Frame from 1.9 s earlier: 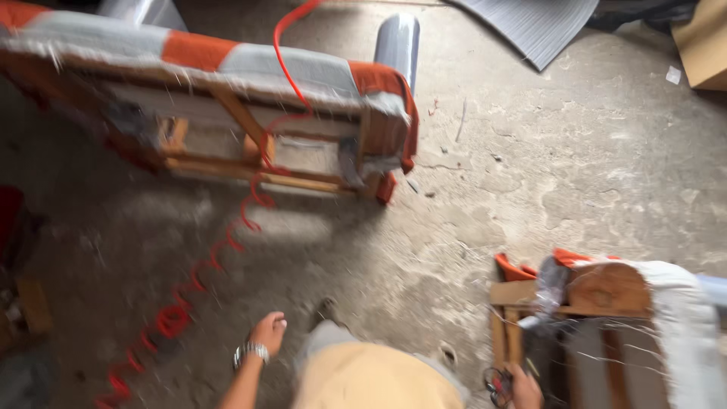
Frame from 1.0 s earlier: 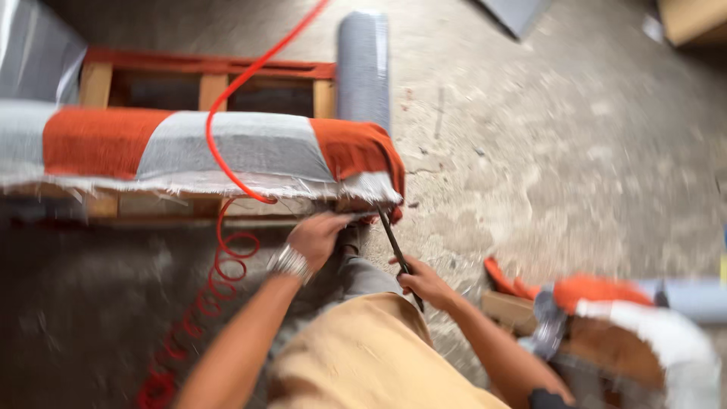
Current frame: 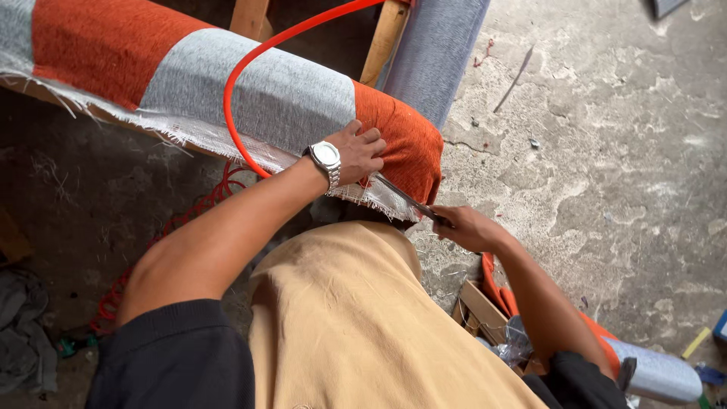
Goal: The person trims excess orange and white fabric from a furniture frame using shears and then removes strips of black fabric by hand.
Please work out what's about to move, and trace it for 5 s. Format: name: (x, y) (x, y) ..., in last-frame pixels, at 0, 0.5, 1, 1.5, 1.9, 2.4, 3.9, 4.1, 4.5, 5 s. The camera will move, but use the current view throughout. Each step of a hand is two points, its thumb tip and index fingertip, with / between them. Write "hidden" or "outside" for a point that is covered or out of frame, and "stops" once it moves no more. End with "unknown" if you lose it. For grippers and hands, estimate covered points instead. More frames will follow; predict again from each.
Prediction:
black-handled shears: (423, 209) (430, 203) (446, 216) (445, 206) (444, 199) (430, 186) (408, 169) (414, 173) (406, 172) (421, 173)
orange and grey striped fabric cover: (102, 48) (126, 54) (149, 39) (154, 35) (162, 39) (159, 35) (112, 46) (111, 67) (78, 83) (68, 107)
left hand: (367, 169)/(367, 167) (361, 166)/(363, 171) (376, 178)/(374, 179) (372, 177)/(362, 173) (372, 172)/(371, 164) (376, 171)/(373, 173) (385, 166)/(389, 165) (356, 172)/(366, 151) (362, 176)/(364, 147) (364, 173)/(366, 143)
right hand: (436, 227)/(428, 214) (444, 218)/(436, 205) (463, 237)/(451, 218) (463, 223)/(452, 207) (459, 214)/(447, 204) (444, 197)/(432, 187) (412, 178)/(402, 158) (424, 179)/(436, 158) (405, 184)/(410, 161) (417, 181)/(445, 172)

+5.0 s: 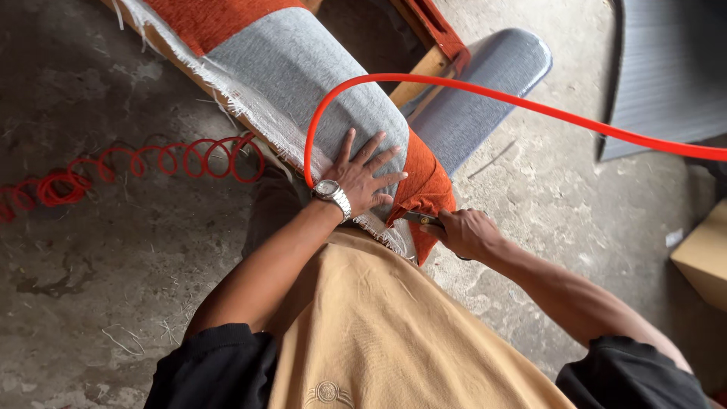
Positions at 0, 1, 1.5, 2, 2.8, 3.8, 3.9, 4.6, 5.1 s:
orange and grey striped fabric cover: (222, 17) (226, 16) (227, 25) (216, 38) (306, 81) (307, 83) (308, 86) (315, 87) (329, 96)
left hand: (390, 202)/(402, 175) (383, 191)/(399, 183) (384, 195)/(394, 197) (385, 196)/(394, 193) (387, 196)/(398, 190) (391, 197)/(403, 191) stops
right hand: (426, 229)/(447, 231) (434, 242)/(453, 239) (436, 229)/(456, 224) (431, 223)/(449, 214) (429, 227)/(457, 223) (419, 220)/(438, 210) (418, 222)/(442, 213) (422, 232)/(433, 213) (426, 219)/(442, 208)

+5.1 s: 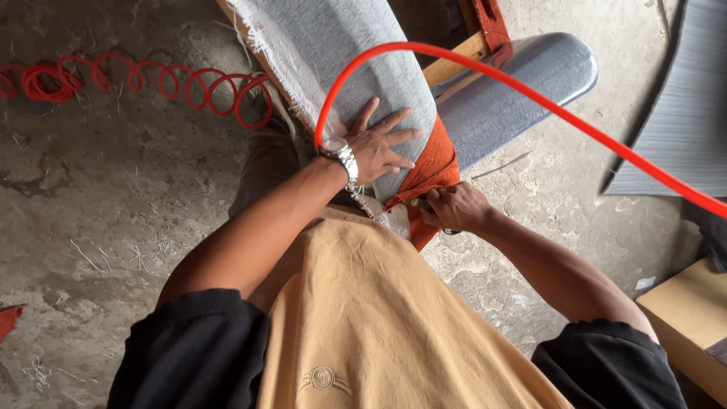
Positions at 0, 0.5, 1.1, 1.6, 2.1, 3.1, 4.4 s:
black-handled shears: (418, 202) (419, 203) (420, 202) (413, 202) (418, 216) (437, 249) (320, 129)
orange and grey striped fabric cover: (352, 51) (352, 67) (329, 65) (310, 57) (300, 49) outside hidden
red coiled air hose: (318, 142) (318, 142) (318, 142) (318, 142) (318, 142) (318, 142) (321, 43)
left hand: (395, 173)/(407, 171) (398, 172)/(408, 171) (398, 173)/(410, 167) (401, 169)/(412, 161) (400, 161)/(412, 156) (413, 129)/(415, 126) (340, 95)/(327, 92)
right hand: (421, 209)/(439, 202) (427, 213)/(428, 196) (410, 211)/(427, 199) (405, 200)/(422, 199) (404, 205)/(422, 211) (443, 235)/(430, 250) (323, 120)/(305, 134)

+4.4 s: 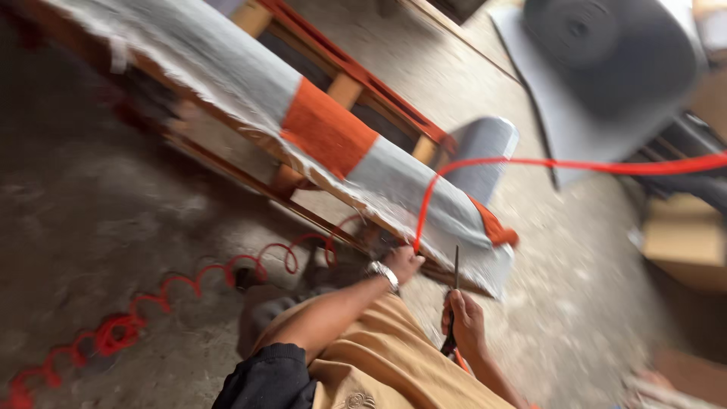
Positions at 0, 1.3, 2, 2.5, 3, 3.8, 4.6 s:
black-handled shears: (456, 298) (345, 240) (399, 291) (396, 282) (395, 269) (394, 248) (388, 242)
orange and grey striped fabric cover: (327, 127) (327, 127) (327, 127) (402, 149) (395, 162) (392, 154) (385, 149)
red coiled air hose: (417, 244) outside (507, 260) stops
left hand: (425, 260)/(411, 261) (192, 399)/(185, 400) (365, 206)/(369, 205) (373, 222)/(374, 223) (370, 212)/(370, 214) (377, 218)/(374, 216) (382, 216)/(380, 216)
right hand: (456, 292)/(445, 305) (358, 254)/(343, 229) (394, 312)/(403, 294) (391, 303)/(403, 282) (393, 290)/(404, 268) (387, 265)/(397, 245) (389, 260)/(395, 233)

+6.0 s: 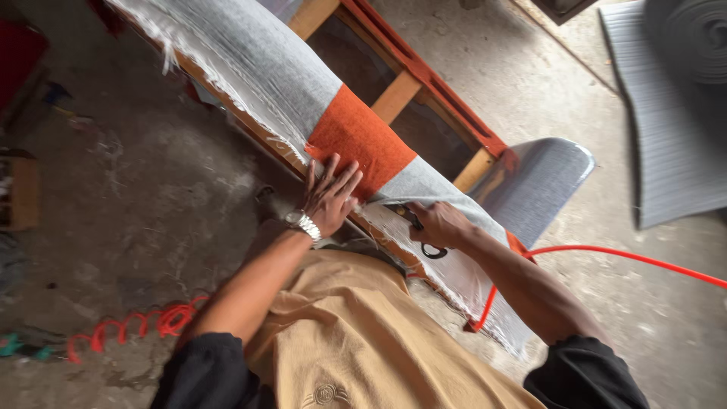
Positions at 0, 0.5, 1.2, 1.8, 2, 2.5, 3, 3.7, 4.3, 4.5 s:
black-handled shears: (409, 214) (416, 208) (424, 212) (418, 218) (418, 218) (445, 231) (424, 255) (372, 242) (368, 257) (357, 265)
orange and grey striped fabric cover: (359, 142) (364, 137) (366, 154) (370, 162) (370, 163) (371, 175) (382, 145) (404, 169) (390, 156) (392, 161)
left hand: (352, 196)/(353, 170) (368, 220)/(374, 170) (372, 229)/(361, 176) (339, 191)/(337, 163) (338, 189)/(338, 162) (286, 193)/(276, 168) (374, 192)/(383, 180) (392, 241)/(377, 252) (373, 214)/(386, 206) (366, 207)/(385, 204)
right hand: (413, 231)/(414, 211) (420, 224)/(427, 215) (424, 222)/(431, 211) (418, 230)/(424, 218) (416, 232)/(427, 223) (440, 222)/(459, 225) (411, 268)/(419, 265) (358, 271)/(370, 265) (345, 274)/(333, 273) (338, 298)/(320, 284)

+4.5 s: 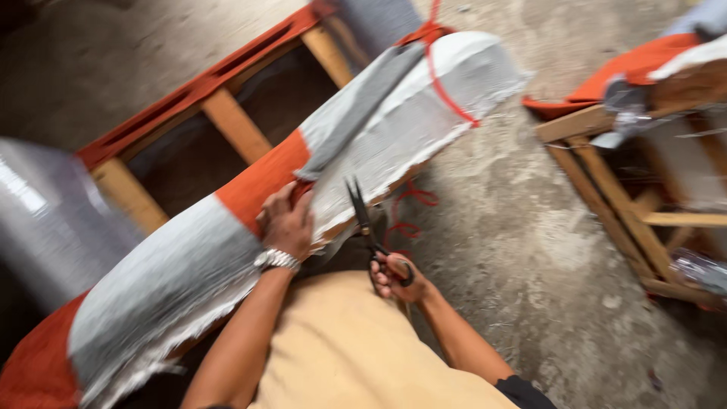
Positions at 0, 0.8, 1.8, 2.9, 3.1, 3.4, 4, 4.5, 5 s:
black-handled shears: (367, 232) (372, 237) (361, 222) (385, 227) (369, 230) (355, 216) (345, 181) (339, 148) (353, 132)
orange and grey striped fabric cover: (264, 184) (279, 177) (285, 170) (279, 168) (279, 168) (272, 164) (292, 151) (300, 147) (307, 152)
left hand: (310, 216)/(308, 195) (315, 212)/(313, 192) (319, 212)/(320, 188) (317, 213)/(315, 193) (253, 210)/(252, 196) (297, 192)/(288, 193) (300, 187)/(296, 198) (305, 178)/(307, 191) (264, 147)/(266, 152)
right hand: (393, 258)/(378, 270) (403, 255)/(385, 268) (391, 236)/(374, 254) (424, 270)/(385, 267) (380, 256)/(386, 254) (383, 236)/(392, 225) (379, 176)/(378, 171) (368, 147)/(367, 130) (371, 139)/(371, 124)

